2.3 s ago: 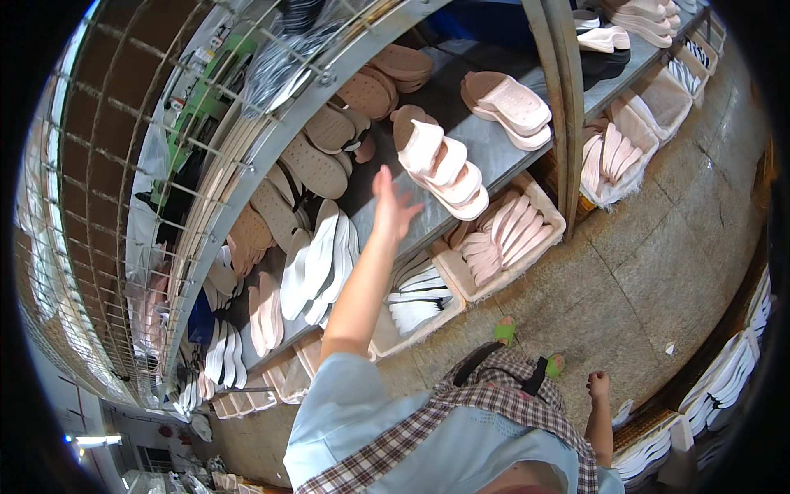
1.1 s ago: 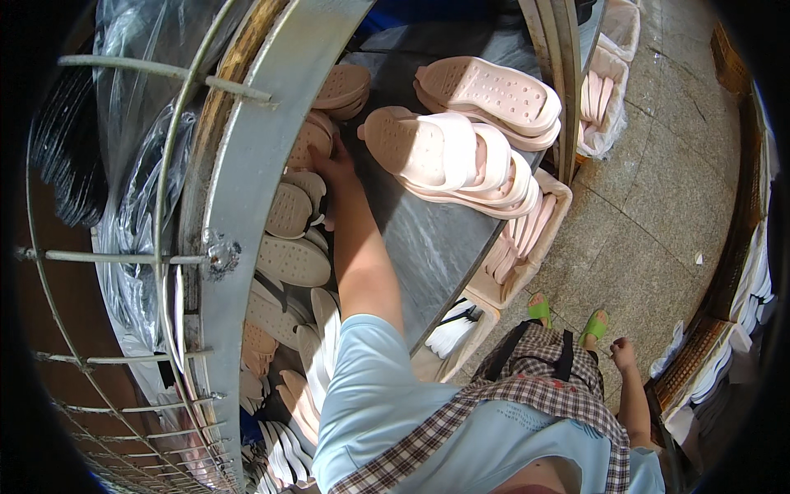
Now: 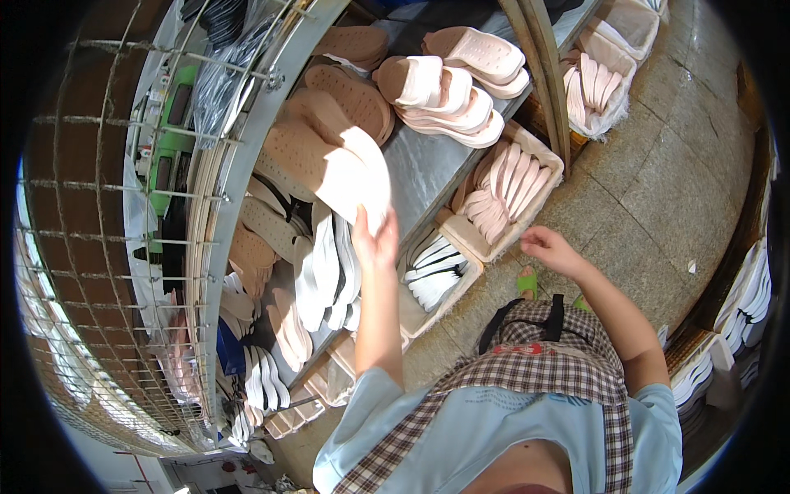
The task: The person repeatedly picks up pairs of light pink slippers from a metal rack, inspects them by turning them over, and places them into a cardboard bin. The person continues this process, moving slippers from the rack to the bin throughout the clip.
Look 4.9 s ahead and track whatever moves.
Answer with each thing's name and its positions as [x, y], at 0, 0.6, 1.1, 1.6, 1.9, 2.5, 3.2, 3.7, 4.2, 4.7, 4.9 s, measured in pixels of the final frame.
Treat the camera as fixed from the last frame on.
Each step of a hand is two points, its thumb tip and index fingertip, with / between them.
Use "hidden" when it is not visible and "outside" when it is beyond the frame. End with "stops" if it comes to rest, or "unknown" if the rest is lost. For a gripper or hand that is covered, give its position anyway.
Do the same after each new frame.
pair of light pink soles: [328, 158] [558, 269] [589, 282] [605, 269] [612, 266] [612, 266] [591, 254] [620, 268] [582, 248] [624, 244] [639, 247]
left hand: [359, 209]/[368, 197] [530, 248]/[533, 220] [562, 255]/[573, 254] [568, 242]/[567, 206] [579, 250]/[577, 211] [580, 252]/[581, 218] [577, 241]/[584, 231] [538, 244]/[583, 231] [577, 228]/[595, 223] [435, 142]/[441, 144] [381, 93]/[400, 95]
right hand: [524, 248]/[521, 237] [602, 244]/[560, 229] [618, 255]/[582, 253] [632, 276]/[613, 236] [627, 289]/[615, 243] [617, 302]/[621, 249] [612, 283]/[604, 272] [683, 278]/[653, 243] [591, 289]/[603, 239] [629, 257]/[612, 228] [655, 260]/[624, 224]

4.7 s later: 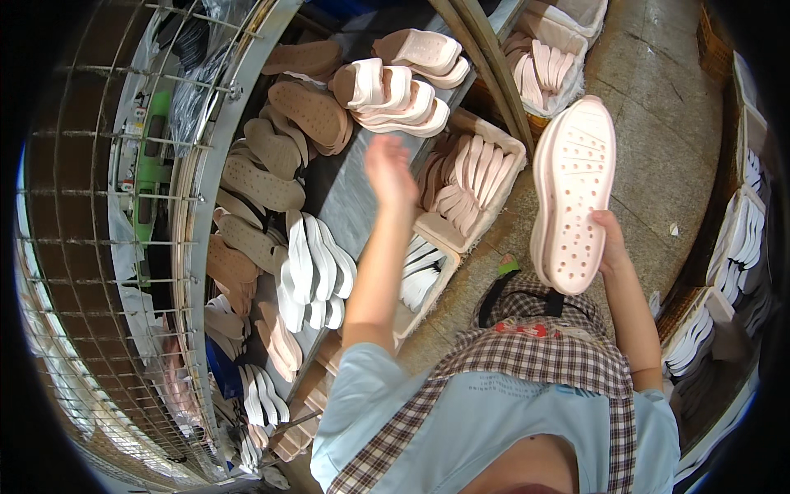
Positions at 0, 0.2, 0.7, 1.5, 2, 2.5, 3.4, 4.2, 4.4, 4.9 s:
pair of light pink soles: [574, 195] [587, 199] [596, 206] [586, 213] [556, 184] [579, 207] [567, 251] [540, 233] [537, 232] [472, 204]
small stack of light pink soles: [388, 95] [388, 95] [389, 97] [391, 88] [438, 140] [540, 229] [460, 187] [467, 195] stops
left hand: [386, 136]/[394, 138] [337, 101]/[356, 101] [345, 86]/[355, 91] [349, 78]/[365, 75] [399, 122]/[405, 95] [530, 212]/[511, 184] [454, 176]/[435, 174] [458, 195]/[452, 189] [460, 196]/[450, 190] [471, 205]/[458, 194]
right hand: [589, 213]/[571, 192] [618, 212]/[581, 185] [625, 213]/[584, 178] [617, 226]/[587, 194] [566, 211]/[577, 176] [569, 247]/[606, 210] [561, 264]/[585, 251] [536, 250]/[560, 228] [534, 250]/[555, 228] [497, 230]/[514, 202]

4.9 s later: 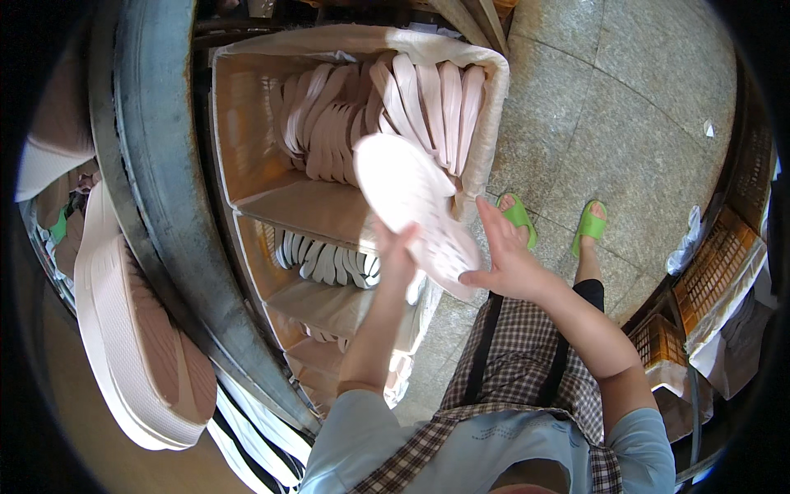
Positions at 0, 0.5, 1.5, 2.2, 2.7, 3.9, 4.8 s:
pair of light pink soles: [416, 212] [363, 153] [354, 137] hidden hidden hidden hidden
stack of five light pink soles: [74, 197] [74, 197] [74, 197] [74, 197] [92, 174] outside outside
left hand: [413, 224]/[388, 199] [367, 164]/[352, 166] [368, 141]/[350, 124] [52, 263]/[68, 232] [96, 154]/[114, 149] outside outside
right hand: [468, 275]/[488, 201] [544, 274]/[552, 250] [551, 268]/[557, 250] [615, 285]/[621, 265] [591, 326]/[596, 310] outside/[200, 445] unknown

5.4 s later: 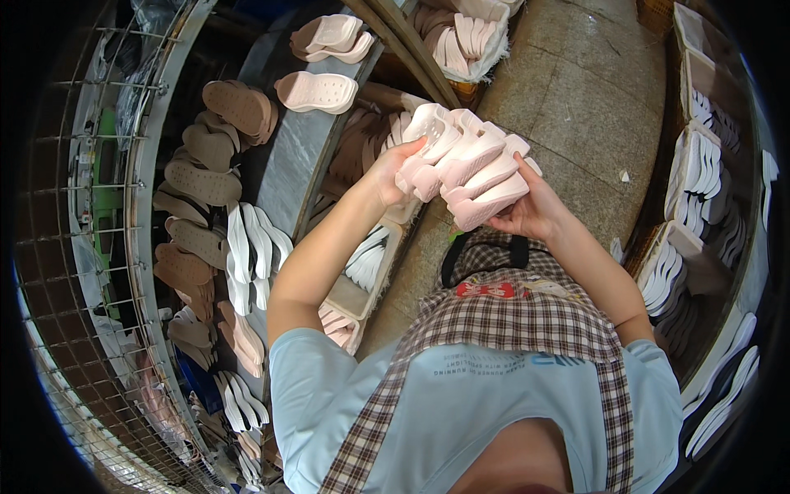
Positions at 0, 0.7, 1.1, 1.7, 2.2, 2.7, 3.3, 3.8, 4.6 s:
stack of five light pink soles: [467, 167] [467, 143] [464, 139] [462, 129] [463, 118] [479, 160] [471, 163] [463, 154] [482, 164]
left hand: [423, 136]/[447, 143] [402, 129]/[441, 129] [401, 143]/[432, 126] [405, 140]/[427, 118] [411, 139]/[419, 115] [417, 146]/[427, 122] [422, 150]/[447, 125] [408, 152]/[453, 127] [409, 157]/[456, 141]
right hand: [519, 152]/[487, 167] [522, 132]/[517, 133] [518, 142]/[534, 118] [516, 174]/[534, 112] [515, 178]/[532, 103] [526, 133]/[525, 84] [551, 184]/[534, 137] [582, 164]/[540, 124] [548, 183]/[514, 150]

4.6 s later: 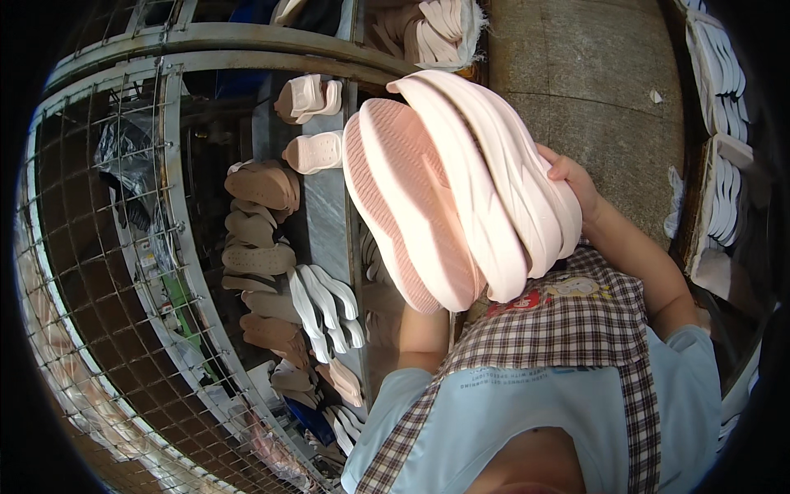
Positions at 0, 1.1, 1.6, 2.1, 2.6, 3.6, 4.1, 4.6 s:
stack of five light pink soles: [463, 191] [493, 174] [519, 197] [553, 252] [467, 209] [384, 137] hidden hidden
left hand: [398, 206]/[438, 170] [403, 188]/[424, 188] [495, 180]/[447, 145] [488, 233]/[503, 210] [431, 240]/[425, 232] [401, 163]/[379, 151] [469, 190]/[462, 166] [281, 205]/[294, 202]
right hand: [548, 174]/[506, 146] [570, 163]/[527, 155] [525, 149]/[513, 150] [527, 220]/[529, 235] [526, 151]/[526, 150] [565, 212]/[567, 213] [601, 198]/[603, 200] [616, 185]/[617, 188]

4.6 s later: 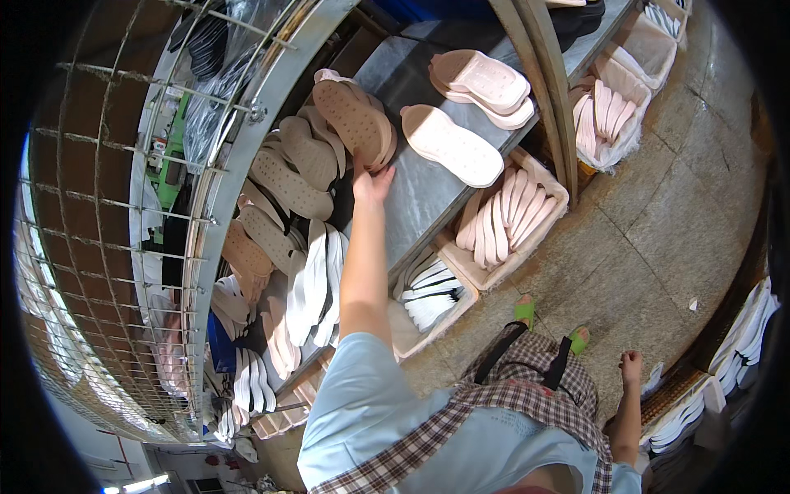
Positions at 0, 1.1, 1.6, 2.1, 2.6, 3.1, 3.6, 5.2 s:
tall stack of light pink soles: [354, 123] [356, 124] [356, 124] [356, 124] [356, 124] [356, 124] [356, 120] [508, 276]
stack of beige soles: [293, 186] [278, 191] [282, 205] [280, 206] [292, 195] stops
single light pink sole: hidden [333, 147] [333, 147] [333, 147] [330, 141] [317, 123] hidden hidden
left hand: [357, 151]/[367, 155] [292, 204]/[295, 203] [285, 225]/[291, 219] [293, 210]/[291, 217] [341, 160]/[335, 166] [346, 148]/[335, 143] [366, 150]/[359, 158] [496, 285]/[514, 263]
right hand: [625, 354]/[624, 356] [621, 341]/[620, 343] [620, 358]/[620, 358] [621, 348]/[621, 349] [620, 353]/[619, 354] [608, 360]/[610, 359] [615, 358]/[615, 359] [573, 336]/[599, 271]

